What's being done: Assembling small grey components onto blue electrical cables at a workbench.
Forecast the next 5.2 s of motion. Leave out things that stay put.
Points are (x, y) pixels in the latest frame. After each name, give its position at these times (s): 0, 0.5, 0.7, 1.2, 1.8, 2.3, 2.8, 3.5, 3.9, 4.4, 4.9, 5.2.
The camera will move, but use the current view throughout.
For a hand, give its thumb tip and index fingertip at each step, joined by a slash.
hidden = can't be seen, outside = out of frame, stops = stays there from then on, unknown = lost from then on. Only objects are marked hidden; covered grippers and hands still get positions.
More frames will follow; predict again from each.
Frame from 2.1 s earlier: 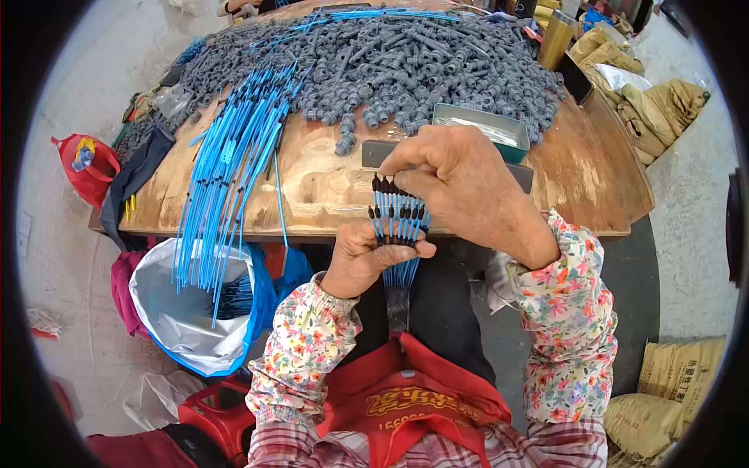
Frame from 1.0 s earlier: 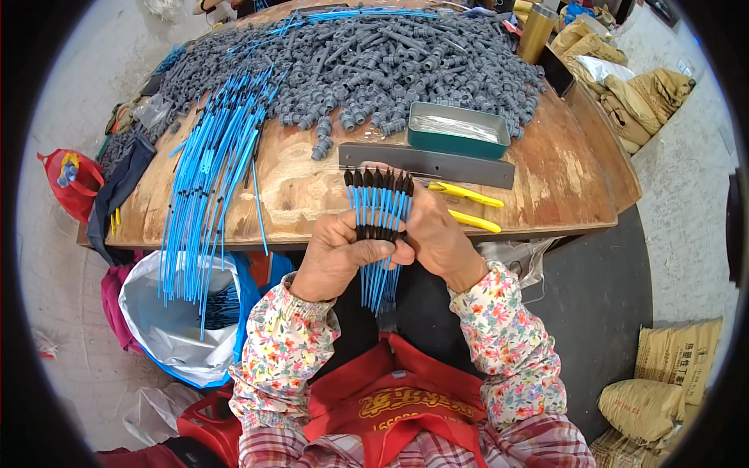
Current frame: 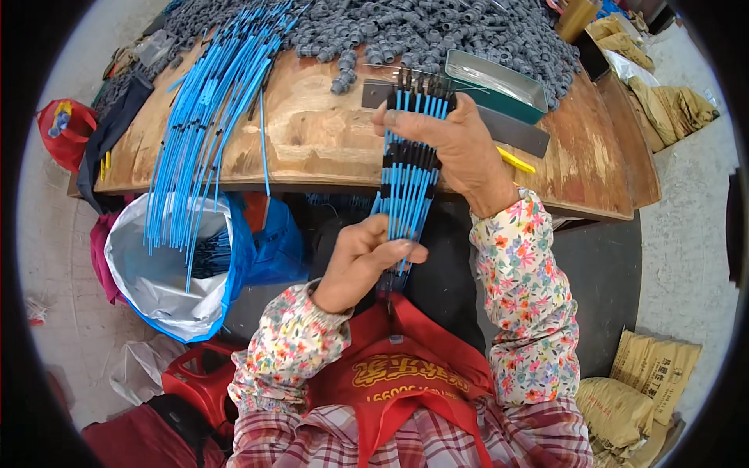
bundle of blue rods with black tips: (408, 170) (414, 170) (420, 191) (444, 198) (477, 189) (468, 192) (376, 383) (379, 384) (374, 381) stops
left hand: (407, 242)/(411, 238) (413, 222)/(417, 230) (385, 230)/(387, 228) (399, 174)/(457, 198) (424, 246)/(457, 232) (363, 142)/(482, 158) (383, 361)/(413, 323) (389, 367)/(419, 339) (394, 368)/(418, 347) (386, 333)/(400, 328) stops
right hand: (390, 120)/(381, 111) (396, 129)/(397, 114) (403, 132)/(402, 117) (432, 84)/(419, 83) (526, 42)/(509, 33) (546, 49)/(523, 21) (369, 421)/(353, 415) (426, 302)/(411, 292) (372, 309)/(359, 308) (376, 299)/(365, 286) (390, 268)/(377, 250) (491, 59)/(487, 60)

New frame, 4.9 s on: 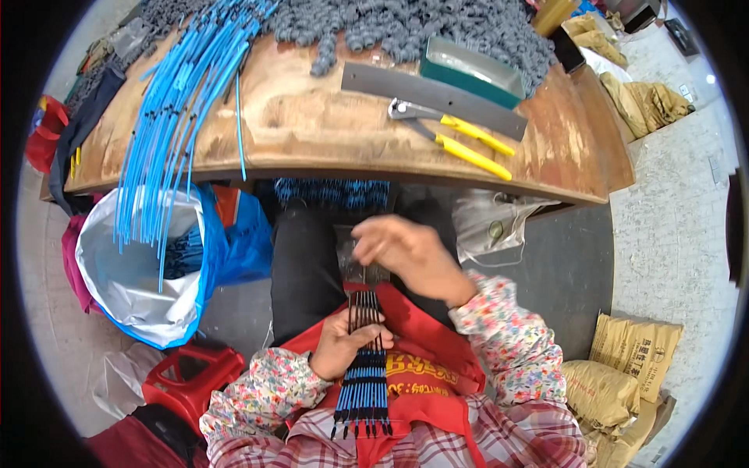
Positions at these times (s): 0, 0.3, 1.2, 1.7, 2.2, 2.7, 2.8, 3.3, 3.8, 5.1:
thin metal wire: hidden hidden hidden hidden (383, 280) (375, 295) (374, 294) (371, 293) (365, 294) (357, 297)
right hand: (374, 249)/(358, 233) (474, 45)/(469, 46) (468, 67)/(469, 66) (480, 53)/(481, 52) (401, 277)/(390, 275) (403, 299)/(388, 291) (403, 295)/(388, 289) (399, 300)/(386, 294) (405, 296)/(382, 285) (380, 298)/(362, 292)

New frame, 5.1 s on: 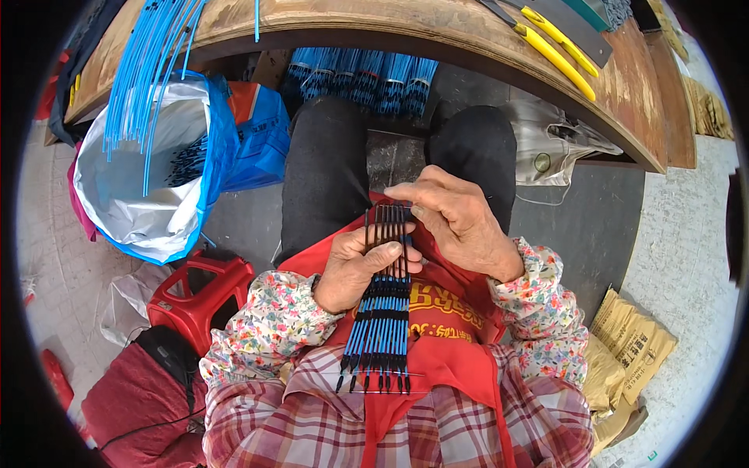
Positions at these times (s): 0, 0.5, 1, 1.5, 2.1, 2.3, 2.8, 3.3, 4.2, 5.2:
bundle of blue rods with black tips: (382, 304) (382, 306) (382, 306) (383, 309) (387, 303) (387, 311) (395, 264) (457, 176) (429, 142) (447, 156)
thin metal wire: (390, 206) (384, 208) (379, 210) (369, 207) hidden hidden hidden (424, 127) hidden (478, 121)
left hand: (393, 240)/(409, 228) (381, 232)/(406, 227) (369, 226)/(408, 229) (406, 245)/(418, 247) (370, 270)/(374, 228) (378, 334)/(409, 304) (414, 321)/(436, 305) (496, 191)/(501, 167) (463, 117)/(458, 101) (466, 133)/(467, 130)
right hand: (418, 210)/(397, 199) (410, 207)/(390, 203) (402, 205)/(385, 206) (376, 225)/(367, 187) (380, 211)/(383, 199) (380, 230)/(383, 225) (399, 201)/(394, 194) (497, 152)/(498, 129) (489, 104)/(492, 100) (623, 25)/(620, 31)

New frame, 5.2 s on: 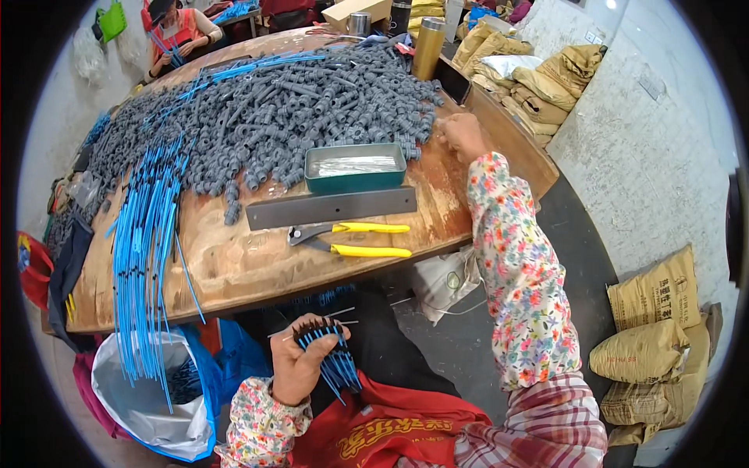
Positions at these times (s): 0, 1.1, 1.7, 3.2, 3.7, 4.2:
grey plastic component: hidden (417, 195) (351, 294) (336, 318) (326, 309) (337, 301)
left hand: (333, 337)/(336, 332) (333, 337)/(337, 331) (339, 332)/(344, 324) (338, 330)/(334, 302) (332, 332)/(328, 304) (332, 331)/(327, 302)
right hand: (436, 122)/(438, 128) (427, 191)/(413, 174) (349, 277)/(345, 273) (322, 302)/(330, 298) (326, 311)/(328, 302) (348, 314)/(353, 309)

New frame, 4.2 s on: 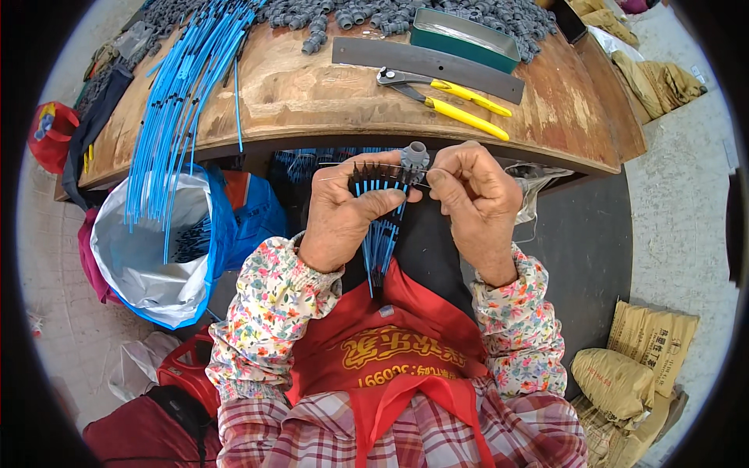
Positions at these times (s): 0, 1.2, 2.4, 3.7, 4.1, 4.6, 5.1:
bundle of blue rods with black tips: (380, 220) (389, 216) (405, 200) (399, 207) (398, 212) (406, 212) (411, 209)
thin metal wire: (415, 184) hidden hidden (387, 154) (375, 144) (395, 144) (398, 142)
grey plastic component: (414, 159) (433, 159) (439, 153) (436, 149) (434, 159) (450, 160) (451, 162)
left hand: (397, 193)/(401, 158) (409, 190)/(408, 172) (415, 189)/(406, 178) (413, 186)/(417, 171) (407, 181)/(411, 194) (423, 190)/(429, 174) (419, 185)/(442, 178)
right hand: (430, 173)/(437, 170) (424, 176)/(433, 145) (433, 170)/(440, 136) (433, 165)/(430, 132) (433, 176)/(429, 139) (462, 182)/(442, 136) (479, 191)/(435, 146)

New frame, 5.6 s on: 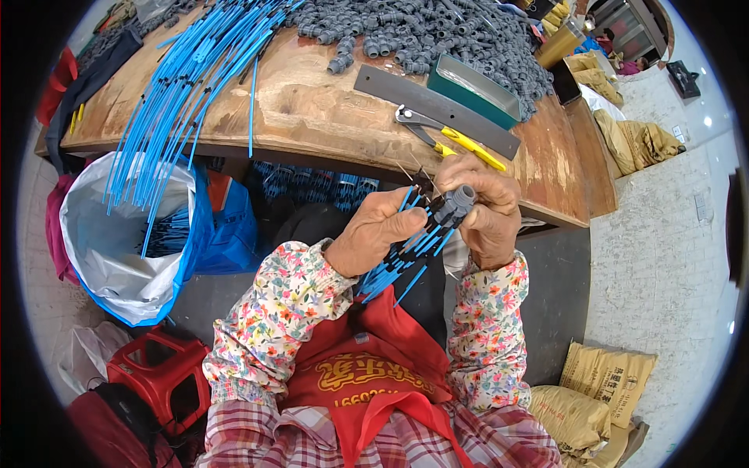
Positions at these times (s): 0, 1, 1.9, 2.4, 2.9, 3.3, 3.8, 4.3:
bundle of blue rods with black tips: (410, 240) (392, 233) (421, 228) (435, 226) (431, 245) (420, 252) (413, 257) (411, 259)
thin metal wire: (410, 177) (363, 168) hidden hidden (421, 188) (412, 192) (409, 196) (412, 202)
grey plastic component: (454, 206) (429, 176) (461, 190) (478, 189) (472, 209) (464, 208) (461, 219) (458, 214)
left hand: (420, 215)/(439, 211) (397, 198)/(418, 191) (427, 208)/(425, 196) (442, 206)/(433, 190) (446, 224)/(439, 220) (438, 229)/(426, 235) (431, 237)/(413, 245) (439, 244)/(425, 240)
right hand: (470, 232)/(444, 185) (434, 199)/(451, 148) (450, 201)/(462, 174) (468, 204)/(480, 169) (463, 229)/(464, 185) (455, 230)/(458, 189) (452, 243)/(456, 197) (442, 230)/(457, 187)

